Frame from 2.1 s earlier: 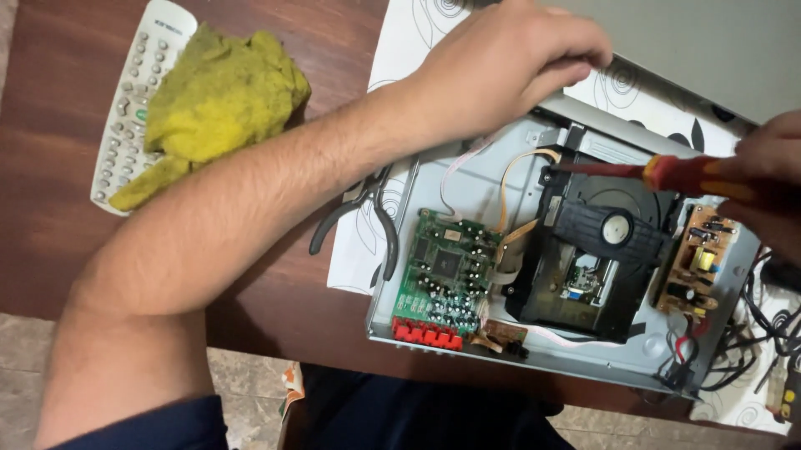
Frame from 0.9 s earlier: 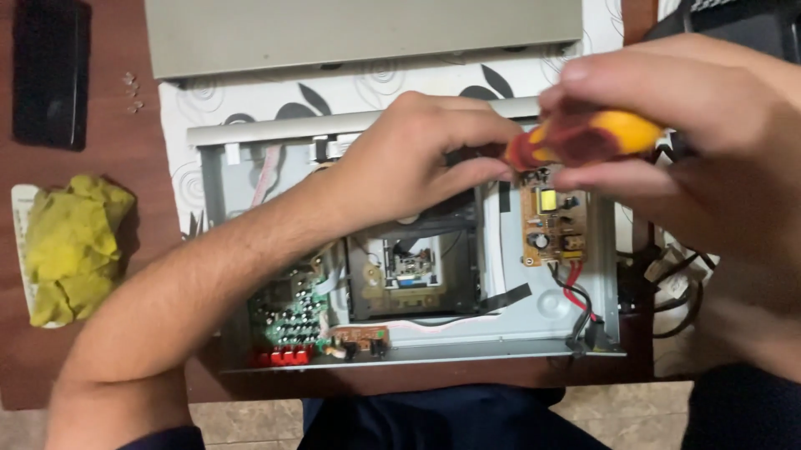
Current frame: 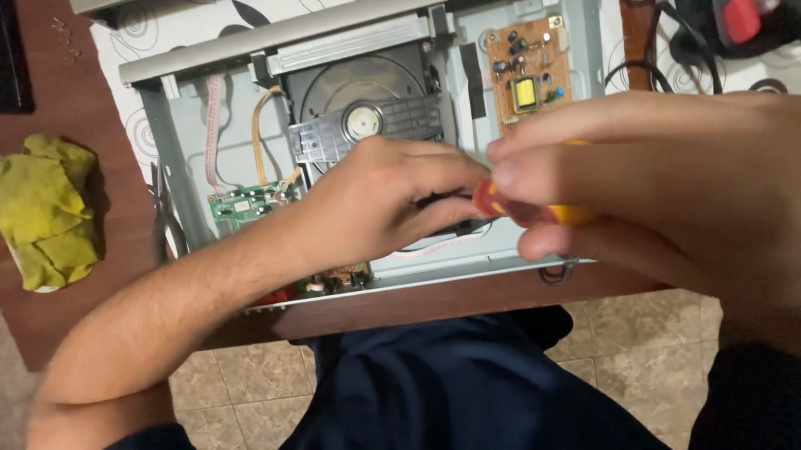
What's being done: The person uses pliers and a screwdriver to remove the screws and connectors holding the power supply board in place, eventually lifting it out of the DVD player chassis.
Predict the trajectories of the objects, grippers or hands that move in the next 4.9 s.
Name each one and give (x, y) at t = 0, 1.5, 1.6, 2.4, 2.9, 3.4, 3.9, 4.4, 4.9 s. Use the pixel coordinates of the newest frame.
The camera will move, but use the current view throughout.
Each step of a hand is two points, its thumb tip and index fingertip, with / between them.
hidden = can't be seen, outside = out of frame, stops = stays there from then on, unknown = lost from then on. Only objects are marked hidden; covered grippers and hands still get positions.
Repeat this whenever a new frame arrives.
red and yellow screwdriver: (507, 204) hidden hidden hidden hidden hidden hidden hidden (498, 242)
left hand: (487, 228)/(497, 199) (467, 227)/(482, 210) (488, 255)/(501, 198) (451, 230)/(492, 222) (474, 240)/(499, 231) (452, 226)/(501, 226) (465, 228)/(487, 229) (470, 231)/(487, 236) (441, 225)/(484, 234)

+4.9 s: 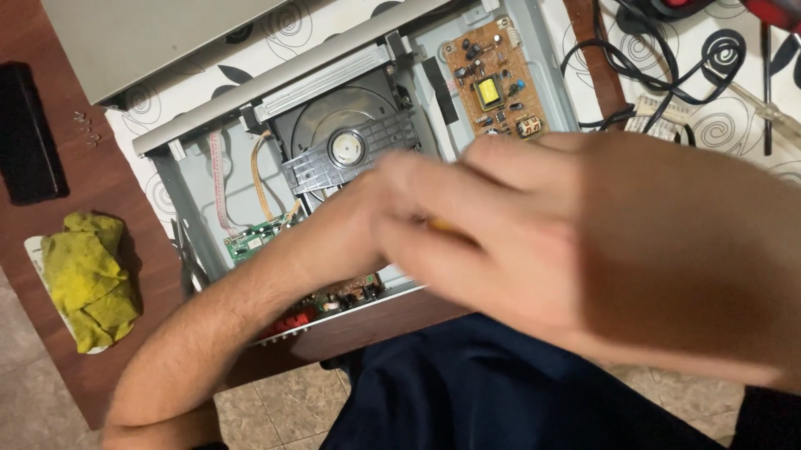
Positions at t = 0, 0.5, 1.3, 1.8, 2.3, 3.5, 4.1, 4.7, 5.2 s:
red and yellow screwdriver: (442, 226) (374, 243) (286, 266) (258, 273) hidden (283, 270) (281, 270) (295, 259) (299, 246)
left hand: (415, 225)/(456, 226) (416, 221)/(435, 232) (299, 273)/(300, 253) (301, 273)/(303, 252) (299, 275)/(310, 254) (309, 273)/(325, 254) (315, 278)/(320, 256) (313, 277)/(323, 256) (305, 282)/(312, 267)
right hand: (478, 231)/(462, 240) (493, 212)/(474, 253) (320, 279)/(256, 231) (290, 290)/(229, 249) (288, 321)/(225, 251) (295, 317)/(337, 245) (292, 324)/(313, 252) (347, 322)/(276, 239) (337, 330)/(280, 262)

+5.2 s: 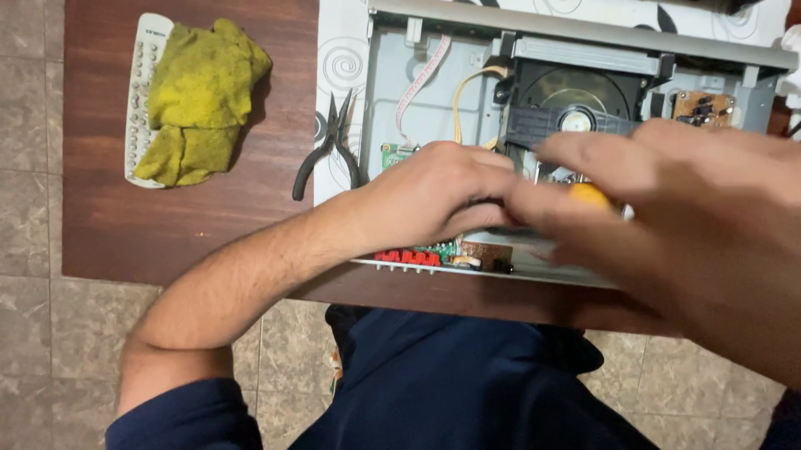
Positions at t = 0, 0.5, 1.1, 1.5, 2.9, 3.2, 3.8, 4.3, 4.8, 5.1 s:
red and yellow screwdriver: (586, 196) (522, 219) (528, 199) (740, 108) outside outside outside (788, 88) outside outside
left hand: (520, 232)/(516, 221) (523, 238)/(528, 221) (529, 228)/(516, 217) (705, 165)/(710, 127) (726, 100)/(724, 85) (708, 107)/(726, 77) (711, 115)/(711, 100) (669, 124)/(673, 120) (641, 117)/(659, 123) (671, 130)/(714, 102)
right hand: (547, 291)/(564, 201) (522, 299)/(548, 196) (526, 229)/(599, 199) (743, 159)/outside (778, 54)/outside (782, 61)/outside (752, 91)/outside (722, 86)/outside (766, 115)/outside (735, 67)/outside

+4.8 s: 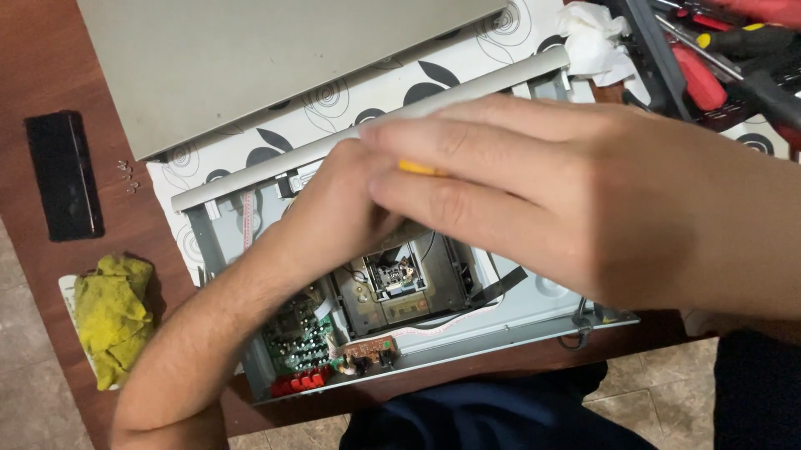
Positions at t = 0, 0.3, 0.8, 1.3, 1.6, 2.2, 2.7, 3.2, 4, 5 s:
red and yellow screwdriver: (417, 166) (419, 151) (436, 150) (451, 149) (461, 149) (462, 145) (461, 144) (465, 142) (464, 145) (434, 163)
left hand: (416, 190)/(427, 195) (444, 194)/(449, 167) (426, 194)/(428, 200) (437, 186)/(434, 183) (369, 106)/(370, 85) (360, 115)/(359, 134) (343, 126)/(345, 135) (402, 112)/(418, 102) (422, 129)/(406, 115) (330, 146)/(336, 138)
right hand: (413, 226)/(401, 143) (373, 189)/(433, 117) (434, 220)/(400, 179) (392, 199)/(440, 135) (443, 180)/(459, 117) (436, 184)/(462, 103) (438, 182)/(465, 103) (438, 174)/(470, 102) (436, 178)/(470, 106) (423, 191)/(440, 146)

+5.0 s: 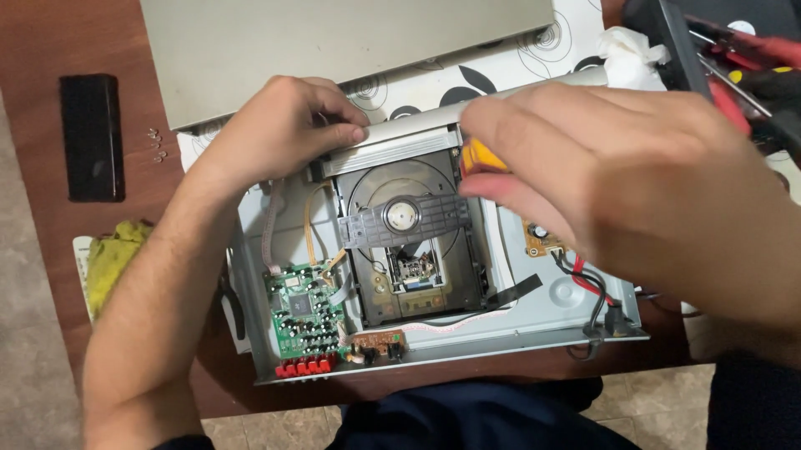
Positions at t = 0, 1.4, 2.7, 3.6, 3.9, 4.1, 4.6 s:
red and yellow screwdriver: (479, 157) (514, 111) (596, 165) (530, 115) (521, 113) (523, 115) (575, 196)
open DVD player chassis: (419, 240) (430, 239) (419, 275) (435, 254) (434, 246) (432, 244) (417, 242)
left hand: (365, 136)/(370, 130) (316, 178)/(333, 135) (256, 240)/(253, 187) (310, 182)/(316, 154) (315, 180)/(321, 153) (313, 181)/(318, 145) (313, 269)/(318, 250)
right hand: (463, 183)/(489, 141) (506, 131)/(496, 110) (611, 142)/(553, 129) (509, 119)/(501, 110) (506, 122)/(494, 114) (515, 129)/(493, 108) (507, 206)/(495, 166)

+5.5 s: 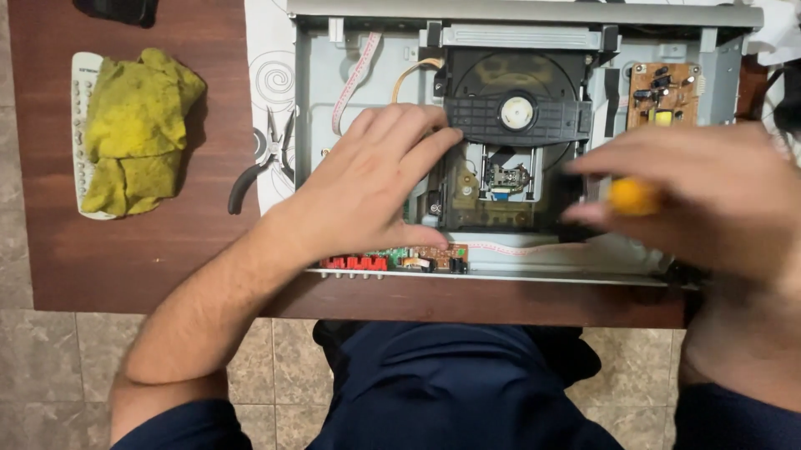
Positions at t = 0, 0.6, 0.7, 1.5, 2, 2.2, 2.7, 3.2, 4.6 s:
red and yellow screwdriver: (632, 195) (571, 217) (579, 219) (688, 236) (681, 247) (673, 242) (695, 245) (781, 184) outside
left hand: (450, 254)/(453, 131) (448, 256)/(455, 119) (446, 249)/(450, 105) (390, 115)/(384, 120) (448, 249)/(441, 213) (447, 248)/(440, 215) (446, 249)/(428, 224) (453, 255)/(445, 221) (653, 119)/(658, 110)
right hand: (585, 214)/(578, 167) (554, 229)/(549, 208) (561, 232)/(551, 200) (612, 219)/(625, 204) (610, 214)/(609, 196) (594, 205)/(603, 194) (626, 215)/(624, 198) outside outside

